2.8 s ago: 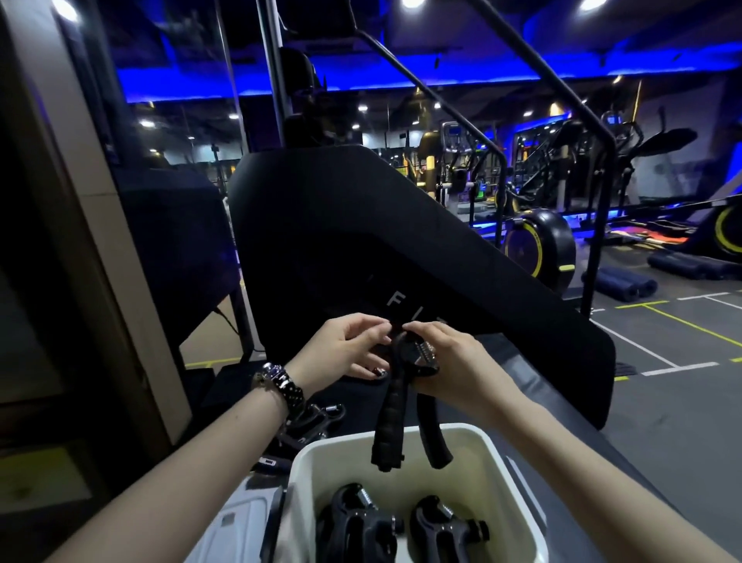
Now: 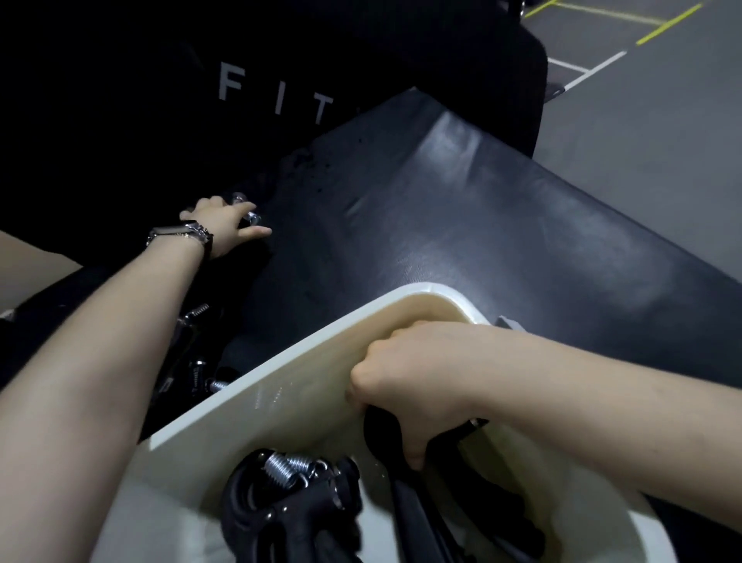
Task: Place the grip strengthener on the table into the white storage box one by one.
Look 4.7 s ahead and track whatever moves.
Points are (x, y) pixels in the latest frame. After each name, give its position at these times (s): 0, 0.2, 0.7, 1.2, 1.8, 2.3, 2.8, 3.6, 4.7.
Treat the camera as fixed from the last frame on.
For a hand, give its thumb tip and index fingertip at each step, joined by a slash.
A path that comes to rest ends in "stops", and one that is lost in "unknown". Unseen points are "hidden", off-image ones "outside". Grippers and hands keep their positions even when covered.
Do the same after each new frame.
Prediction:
black grip strengthener: (438, 476) (444, 474) (433, 472) outside outside outside outside outside hidden
black grip strengthener: (236, 230) (196, 192) (45, 115) hidden hidden hidden hidden hidden (440, 521)
left hand: (269, 227)/(251, 203) (240, 196)/(221, 169) (204, 162)/(207, 116) unknown
right hand: (415, 458)/(367, 406) (410, 459)/(366, 410) (418, 457)/(360, 406) (216, 504)/(131, 331) unknown

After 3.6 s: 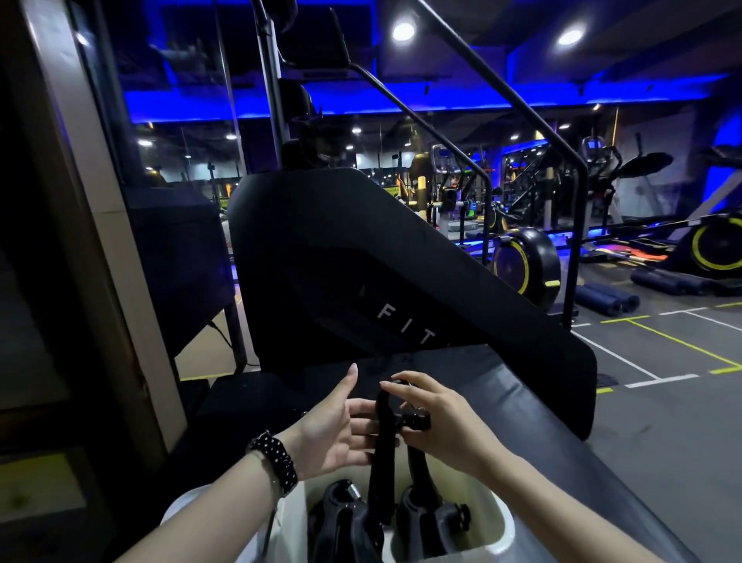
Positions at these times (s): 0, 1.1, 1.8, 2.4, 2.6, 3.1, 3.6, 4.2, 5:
black grip strengthener: (397, 447) (428, 524) (431, 519) stops
black grip strengthener: (310, 426) (310, 426) (310, 426) (313, 426) (314, 424) (312, 402) (326, 359) (373, 429) (396, 471)
left hand: (360, 367)/(394, 412) (322, 448)/(322, 411) (313, 429)/(300, 408) (326, 438)/(315, 415) (323, 430)/(313, 412) (321, 416)/(316, 389) (319, 341)/(332, 344) (367, 400)/(391, 414) (385, 392)/(430, 427)
right hand: (398, 429)/(379, 382) (433, 494)/(408, 468) (384, 451)/(370, 433) (374, 456)/(367, 415) (375, 456)/(366, 414) (375, 451)/(368, 411) (373, 457)/(369, 392) (381, 471)/(384, 357) (383, 438)/(365, 371)

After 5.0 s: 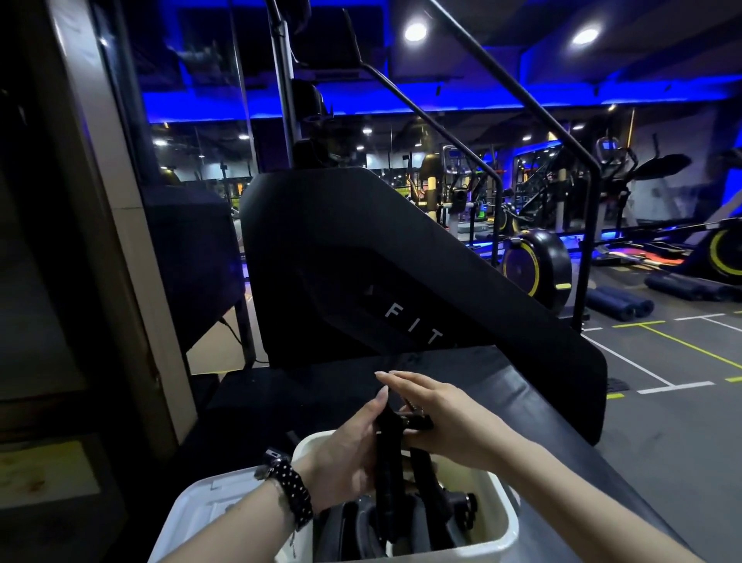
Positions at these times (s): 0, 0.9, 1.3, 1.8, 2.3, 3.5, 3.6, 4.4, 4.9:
black grip strengthener: (400, 464) (428, 508) (432, 518) (434, 522) (437, 521) (433, 511) stops
black grip strengthener: (287, 457) (287, 457) (287, 457) (289, 448) (291, 440) (356, 386) (352, 397) (345, 498) (345, 516)
left hand: (391, 387)/(434, 423) (273, 448)/(274, 412) (289, 469)/(298, 429) (304, 461)/(313, 442) (304, 453)/(310, 424) (348, 354)/(377, 370) (340, 356)/(376, 376) (326, 467)/(326, 417) (329, 480)/(328, 439)
right hand: (388, 433)/(371, 366) (435, 484)/(404, 447) (428, 494)/(406, 467) (425, 491)/(400, 460) (428, 497)/(406, 465) (362, 458)/(367, 338) (363, 462)/(362, 347) (362, 548)/(352, 442) (369, 559)/(350, 466)

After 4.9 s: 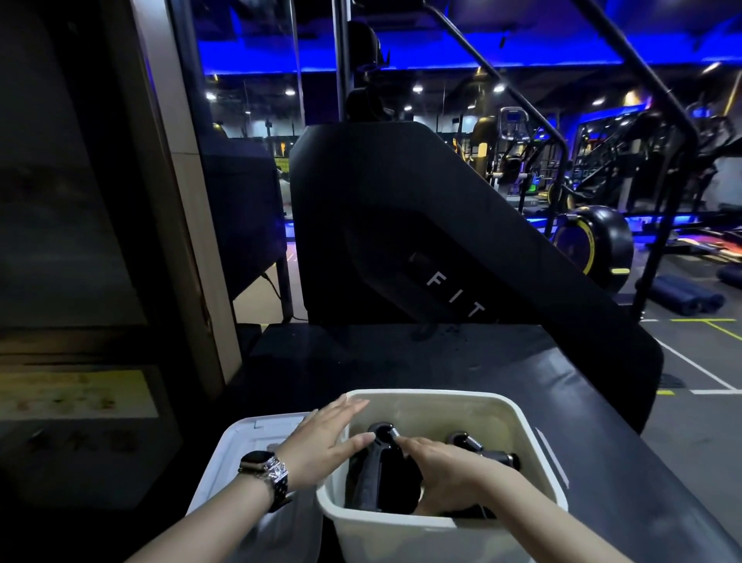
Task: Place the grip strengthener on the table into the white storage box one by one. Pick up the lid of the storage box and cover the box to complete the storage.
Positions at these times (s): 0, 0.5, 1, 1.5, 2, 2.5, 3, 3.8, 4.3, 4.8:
white storage box lid: (255, 493) (255, 493) (255, 493) (255, 493) (255, 493) (255, 493) (206, 483) (326, 303) (451, 370) (430, 430)
left hand: (374, 434)/(370, 396) (419, 460)/(434, 424) (419, 467)/(439, 438) (322, 442)/(324, 391) (229, 520)/(219, 477) (215, 527)/(211, 486) (134, 509)/(144, 441) (266, 288)/(239, 257) (359, 350)/(357, 334) (343, 394)/(349, 384)
right hand: (406, 512)/(390, 425) (484, 477)/(472, 422) (484, 469)/(481, 449) (454, 449)/(446, 392) outside/(237, 531) (245, 559)/(268, 530) outside/(226, 480) (343, 354)/(339, 325) (536, 372)/(513, 384) (520, 446)/(509, 409)

